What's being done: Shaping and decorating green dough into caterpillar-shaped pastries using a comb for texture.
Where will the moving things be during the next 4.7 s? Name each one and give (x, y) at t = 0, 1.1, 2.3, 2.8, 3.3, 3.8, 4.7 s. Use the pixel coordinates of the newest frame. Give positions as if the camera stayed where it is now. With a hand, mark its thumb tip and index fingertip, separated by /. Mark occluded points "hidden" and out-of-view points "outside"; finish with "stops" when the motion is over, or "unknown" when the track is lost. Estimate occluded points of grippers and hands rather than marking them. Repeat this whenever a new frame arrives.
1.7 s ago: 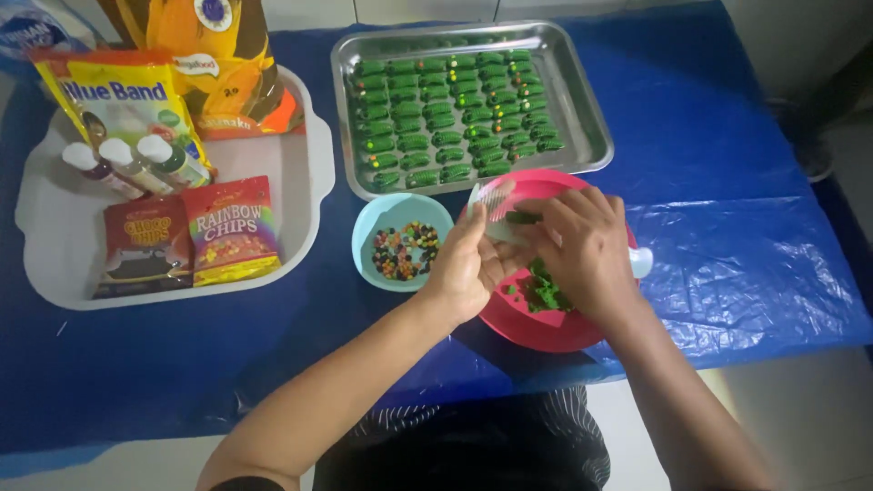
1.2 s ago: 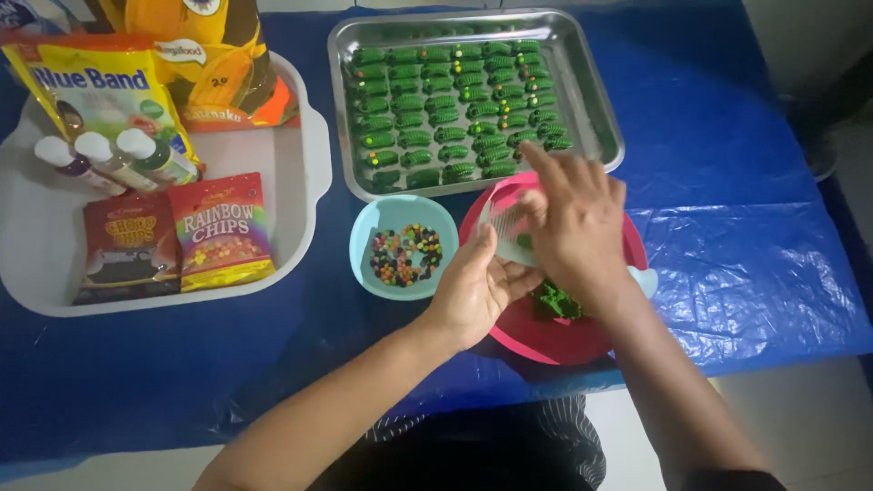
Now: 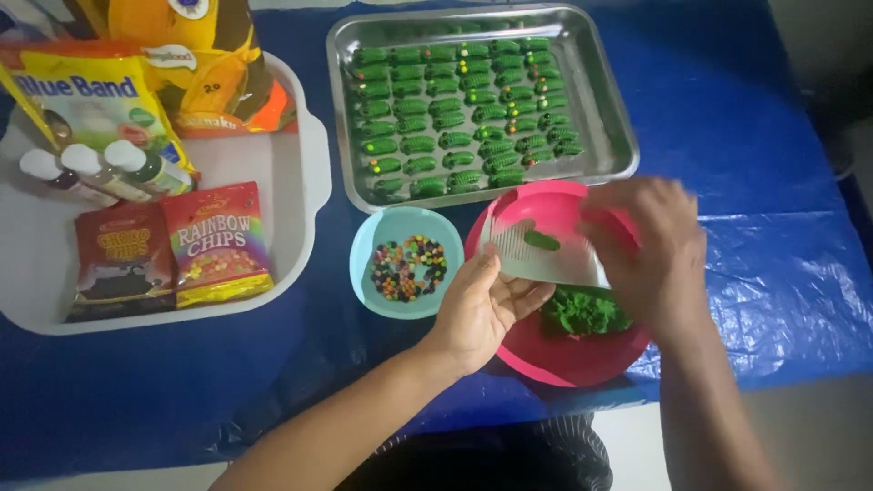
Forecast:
pale blue plastic comb: (580, 266) (594, 254) (616, 270) stops
green dough caterpillar: (542, 240) (602, 210) (321, 224) (336, 226) (339, 226) (374, 241) (328, 220)
left hand: (493, 247)/(524, 240) (461, 224)/(467, 180) (228, 181)/(304, 104) (256, 176)/(328, 110) (251, 184)/(327, 110) (306, 184)/(393, 126) (232, 177)/(316, 107)
right hand: (574, 222)/(582, 210) (599, 225)/(606, 208) (407, 255)/(411, 254) (410, 245)/(410, 245) (404, 257)/(425, 264) (380, 240)/(380, 249) (402, 215)/(403, 222)

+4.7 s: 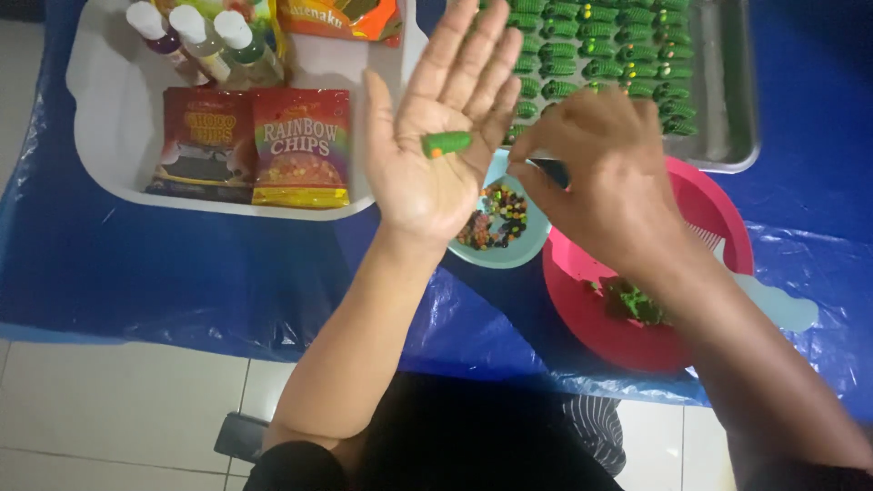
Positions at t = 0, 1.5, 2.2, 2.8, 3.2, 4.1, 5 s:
green dough caterpillar: (446, 142) (514, 190) (500, 186) (516, 184) (724, 98) (661, 137) (650, 140)
orange candy chip: (435, 153) (507, 197) (494, 192) (481, 185) hidden hidden (642, 141)
left hand: (366, 69)/(467, 9) (493, 101)/(595, 79) (472, 92)/(576, 67) (457, 109)/(540, 61) (466, 108)/(554, 70) (450, 87)/(525, 61) (451, 60)/(515, 46)
right hand: (518, 155)/(521, 162) (534, 159)/(523, 175) (532, 174)/(500, 176) (526, 187)/(523, 163) (723, 111)/(734, 93) (672, 142)/(670, 125) (697, 128)/(695, 127)

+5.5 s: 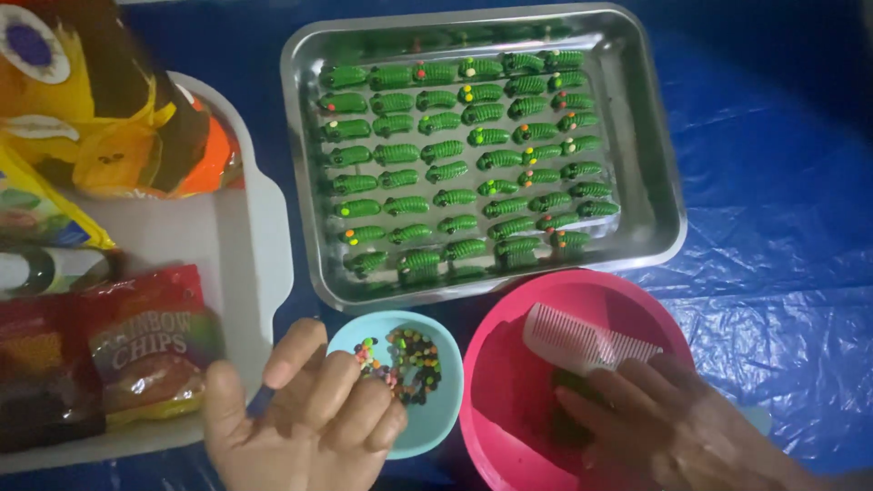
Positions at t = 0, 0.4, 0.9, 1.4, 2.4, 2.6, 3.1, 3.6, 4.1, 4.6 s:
crumbly green dough lump: (580, 406) (573, 417) (571, 410) (578, 432) (585, 489) outside outside outside outside outside
left hand: (219, 371)/(277, 391) (213, 423)/(274, 433) (316, 463)/outside (438, 488)/(556, 487) (491, 426)/(551, 389) (569, 481)/(583, 427) (569, 460)/(571, 404) (570, 464)/(575, 416) outside/(592, 447) outside/(588, 465)
right hand: (583, 437)/(563, 396) (597, 448)/(556, 418) (583, 412)/(569, 412) (573, 460)/(574, 450) (579, 454)/(575, 417) (574, 457)/(587, 425) (554, 467)/(577, 455) (558, 466)/(581, 459) (643, 439)/(631, 408) (593, 444)/(592, 415)

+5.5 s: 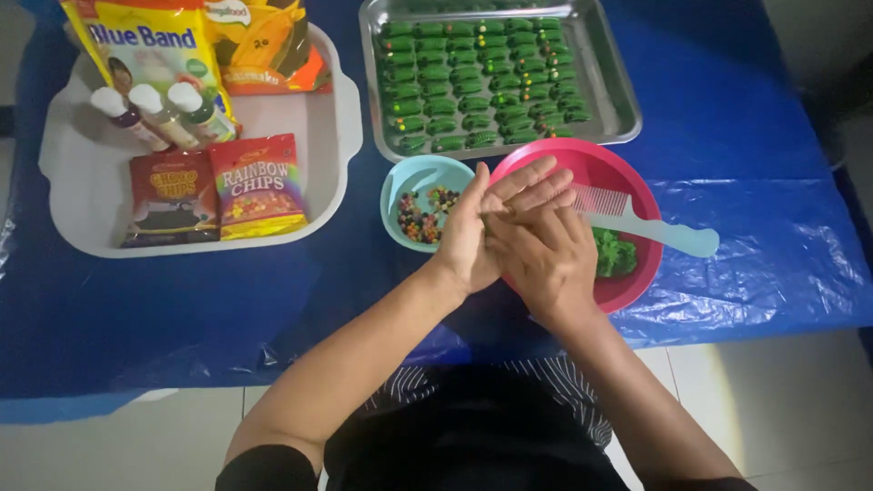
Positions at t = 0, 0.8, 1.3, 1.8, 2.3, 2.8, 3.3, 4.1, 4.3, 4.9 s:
green dough caterpillar: hidden (501, 209) (489, 218) hidden hidden hidden hidden (516, 187) (521, 193) (524, 178)
left hand: (482, 164)/(551, 161) (495, 157)/(556, 154) (468, 160)/(541, 157) (483, 162)/(551, 127) (542, 140)/(609, 132) (455, 263)/(421, 137) (462, 129)/(526, 103) (513, 147)/(562, 123) (530, 155)/(552, 121) (449, 133)/(558, 116)
right hand: (488, 235)/(492, 225) (513, 218)/(512, 190) (525, 229)/(509, 172) (478, 273)/(465, 146) (524, 233)/(494, 97) (516, 164)/(495, 38) (446, 240)/(425, 107) (627, 61)/outside (635, 97)/outside (546, 91)/(546, 45)

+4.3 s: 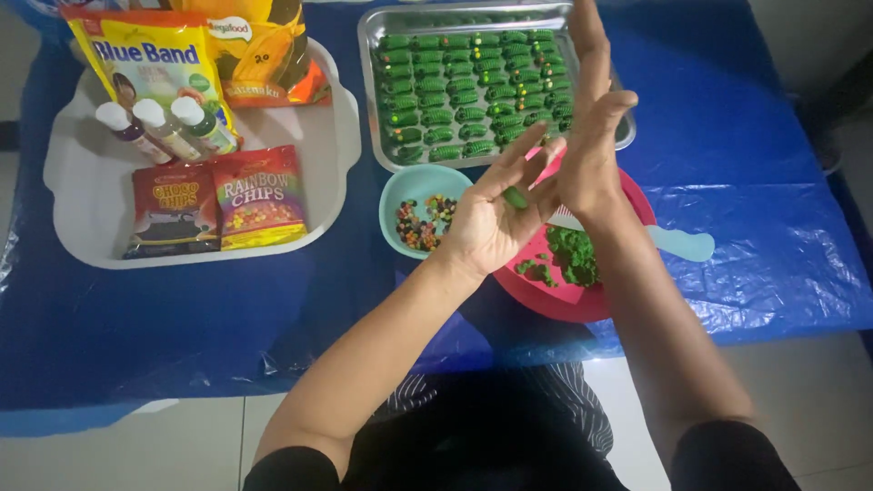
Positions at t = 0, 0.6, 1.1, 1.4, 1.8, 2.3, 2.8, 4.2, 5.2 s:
pale blue plastic comb: (652, 236) (652, 236) (652, 236) (652, 236) (574, 212) (578, 217) (592, 210) (600, 207) (613, 198)
green dough caterpillar: (514, 198) (517, 183) (511, 170) (565, 163) (564, 156) (562, 145) (554, 207) (560, 188) (612, 158)
left hand: (522, 161)/(543, 128) (442, 140)/(548, 123) (452, 152)/(503, 104) (448, 148)/(495, 101) (507, 146)/(516, 109) (525, 161)/(568, 154) (501, 168)/(549, 147) (497, 168)/(548, 145) (485, 156)/(501, 128)
right hand: (618, 103)/(585, 3) (535, 99)/(534, 55) (514, 190)/(517, 174) (568, 172)/(574, 164) (559, 163)/(574, 146) (566, 157)/(570, 141) (596, 182)/(573, 148) (609, 142)/(585, 127) (616, 171)/(618, 156)

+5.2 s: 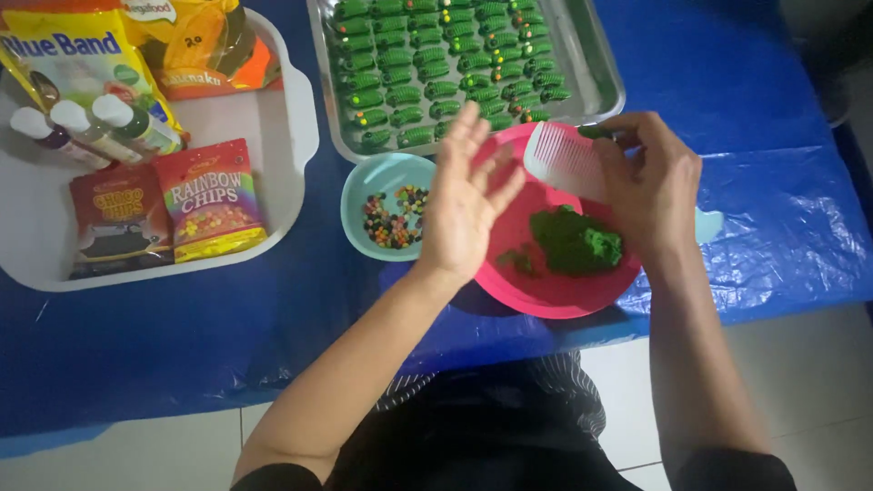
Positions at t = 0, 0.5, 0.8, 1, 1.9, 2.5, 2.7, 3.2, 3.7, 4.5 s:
pale blue plastic comb: (597, 177) (602, 202) stops
green dough caterpillar: (596, 132) (538, 171) (470, 201) (470, 202) (308, 164) (309, 163) (312, 166) (318, 173) (317, 173) (310, 163)
cream candy chip: hidden hidden hidden hidden hidden hidden hidden (319, 183) (317, 181) (303, 173)
left hand: (447, 141)/(469, 104) (432, 142)/(473, 100) (416, 136)/(503, 103) (409, 135)/(507, 91) (239, 103)/(308, 58) (245, 106)/(316, 65) (252, 109)/(318, 71) (266, 115)/(328, 75) (275, 121)/(341, 78) (243, 115)/(307, 70)
right hand: (600, 147)/(602, 129) (536, 176)/(539, 167) (486, 200)/(474, 182) (522, 193)/(534, 193) (411, 206)/(414, 210) (387, 195)/(376, 191) (383, 196)/(388, 192) (336, 174)/(323, 177) (336, 172)/(329, 169) (416, 186)/(421, 197)

